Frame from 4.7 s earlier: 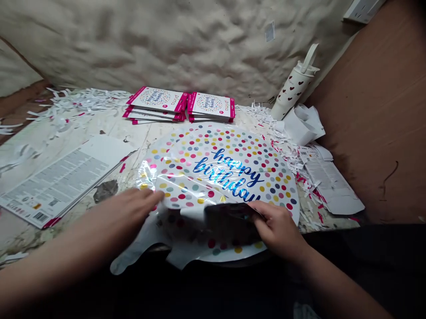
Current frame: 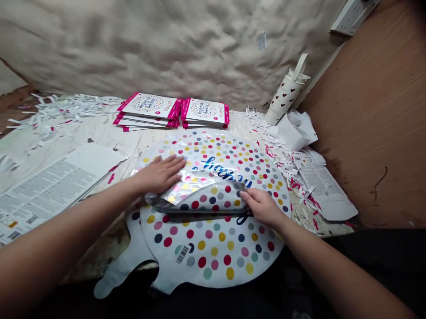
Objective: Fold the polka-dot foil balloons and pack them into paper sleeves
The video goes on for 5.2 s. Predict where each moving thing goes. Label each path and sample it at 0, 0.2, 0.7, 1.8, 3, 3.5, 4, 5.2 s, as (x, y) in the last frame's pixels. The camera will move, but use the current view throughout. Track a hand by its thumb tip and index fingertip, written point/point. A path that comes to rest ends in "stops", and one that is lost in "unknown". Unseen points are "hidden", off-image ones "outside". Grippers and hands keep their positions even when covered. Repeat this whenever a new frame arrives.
polka-dot foil birthday balloon: (203, 192) (205, 190) (202, 182) (217, 224) (211, 192) (210, 192) (225, 191) (227, 184)
white and pink paper sleeve: (53, 191) (53, 191) (53, 191) (53, 191) (53, 191) (53, 191) (57, 190) (181, 233)
left hand: (183, 173)/(188, 160) (176, 175)/(183, 160) (211, 227)/(214, 200) (199, 241)/(219, 225) (204, 217)/(202, 181) (197, 200)/(206, 191) (108, 194)/(71, 172) (199, 198)/(206, 195)
right hand: (241, 192)/(245, 205) (236, 183)/(239, 193) (220, 191)/(220, 172) (235, 235)/(218, 232) (207, 200)/(204, 178) (219, 189)/(212, 171) (226, 188)/(228, 177) (230, 180)/(230, 178)

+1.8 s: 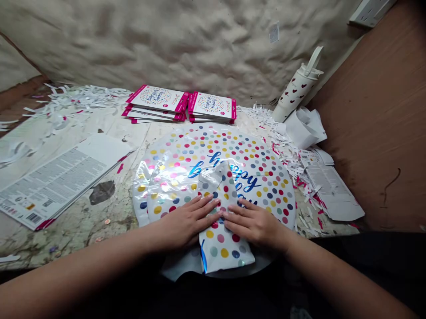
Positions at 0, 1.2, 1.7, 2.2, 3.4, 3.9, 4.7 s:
polka-dot foil birthday balloon: (222, 217) (216, 186) (216, 186) (231, 185) (233, 179) (226, 175) hidden
white and pink paper sleeve: (63, 179) (63, 179) (63, 179) (68, 177) (185, 224) (187, 223) (188, 218)
left hand: (203, 233)/(223, 219) (209, 210)/(207, 175) (203, 193)/(211, 185) (117, 183)/(82, 160) (204, 191)/(212, 189) (208, 194)/(208, 195) (201, 189)/(204, 191)
right hand: (239, 229)/(222, 225) (212, 194)/(209, 172) (224, 183)/(218, 166) (232, 182)/(233, 171) (236, 175)/(236, 173) (222, 168)/(224, 165) (217, 179)/(216, 173)

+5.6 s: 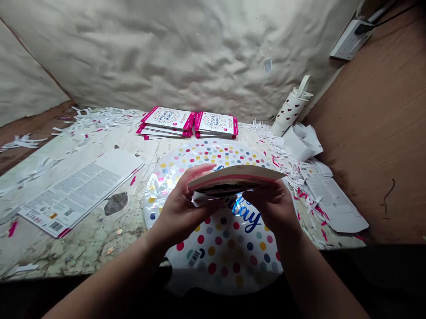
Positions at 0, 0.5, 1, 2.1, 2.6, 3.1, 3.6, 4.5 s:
white and pink paper sleeve: (234, 182) (234, 227) (240, 238) (210, 195) (213, 195) (215, 188) (215, 188) (240, 193)
left hand: (220, 205)/(214, 170) (219, 208)/(216, 217) (223, 214)/(223, 226) (197, 232)/(209, 224) (206, 234)/(206, 234) (198, 214)/(197, 219) (201, 207)/(200, 208) (198, 204)/(203, 189)
right hand: (246, 195)/(252, 180) (233, 196)/(227, 198) (232, 207)/(227, 212) (237, 228)/(225, 220) (225, 229)/(223, 228) (229, 218)/(216, 209) (214, 226)/(207, 215) (259, 191)/(269, 164)

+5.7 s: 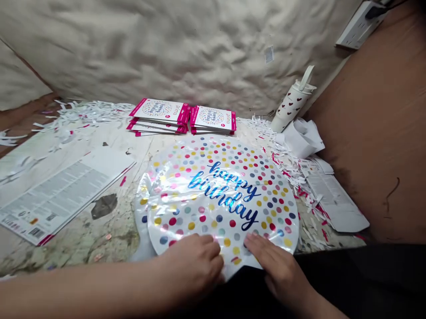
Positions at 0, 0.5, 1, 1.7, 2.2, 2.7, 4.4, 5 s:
polka-dot foil birthday balloon: (223, 197) (218, 201) (221, 199) (214, 197) (220, 174) (221, 170) (191, 173) (193, 153)
left hand: (219, 267)/(215, 259) (201, 266)/(197, 268) (172, 246)/(188, 240) (158, 241)/(178, 229) (168, 174)/(163, 175) (186, 212)/(188, 190) (201, 224)/(204, 221) (177, 222)/(180, 196)
right hand: (269, 266)/(243, 244) outside/(231, 256) (219, 240)/(219, 250) (295, 239)/(273, 214) (269, 171)/(272, 178) (214, 177)/(220, 161) (178, 205)/(163, 186) (204, 164)/(200, 164)

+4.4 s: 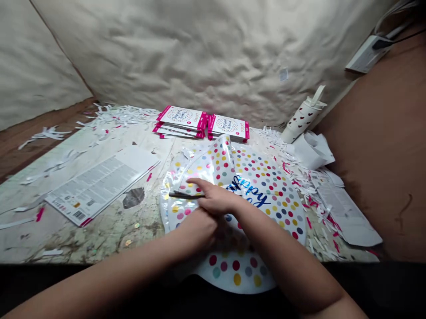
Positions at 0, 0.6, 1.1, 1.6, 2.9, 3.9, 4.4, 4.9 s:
polka-dot foil birthday balloon: (210, 173) (214, 155) (217, 209) (218, 210) (220, 210) (219, 196) (232, 232) (231, 202)
left hand: (218, 220)/(220, 219) (197, 216)/(198, 193) (165, 167)/(169, 175) (208, 161)/(207, 172) (197, 200)/(209, 188) (225, 237)/(222, 207) (217, 246)/(236, 230) (221, 204)/(211, 213)
right hand: (199, 201)/(186, 182) (224, 165)/(219, 166) (244, 228)/(229, 222) (245, 233)/(233, 230) (258, 221)/(250, 226) (246, 217)/(236, 210) (250, 238)/(240, 225) (244, 197)/(242, 200)

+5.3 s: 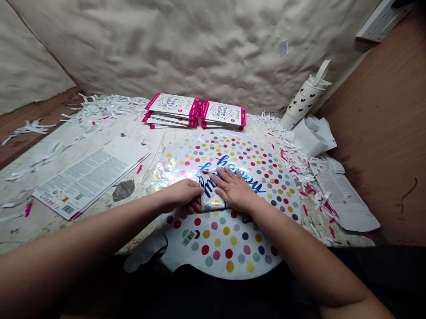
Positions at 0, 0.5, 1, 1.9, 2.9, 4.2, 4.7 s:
polka-dot foil birthday balloon: (220, 191) (216, 191) (216, 181) (232, 190) (243, 180) (235, 194) (227, 165)
white and pink paper sleeve: (91, 177) (91, 177) (91, 177) (87, 177) (192, 227) (200, 230) (234, 177)
left hand: (206, 189)/(201, 198) (202, 194)/(205, 187) (204, 188)/(210, 188) (108, 182)/(97, 174) (216, 207)/(216, 207) (220, 201)/(220, 200) (206, 179)/(209, 160)
right hand: (215, 191)/(210, 176) (210, 192)/(206, 176) (238, 166)/(227, 157) (236, 191)/(236, 189) (247, 178)/(248, 178) (229, 183)/(232, 180) (249, 189)/(246, 179)

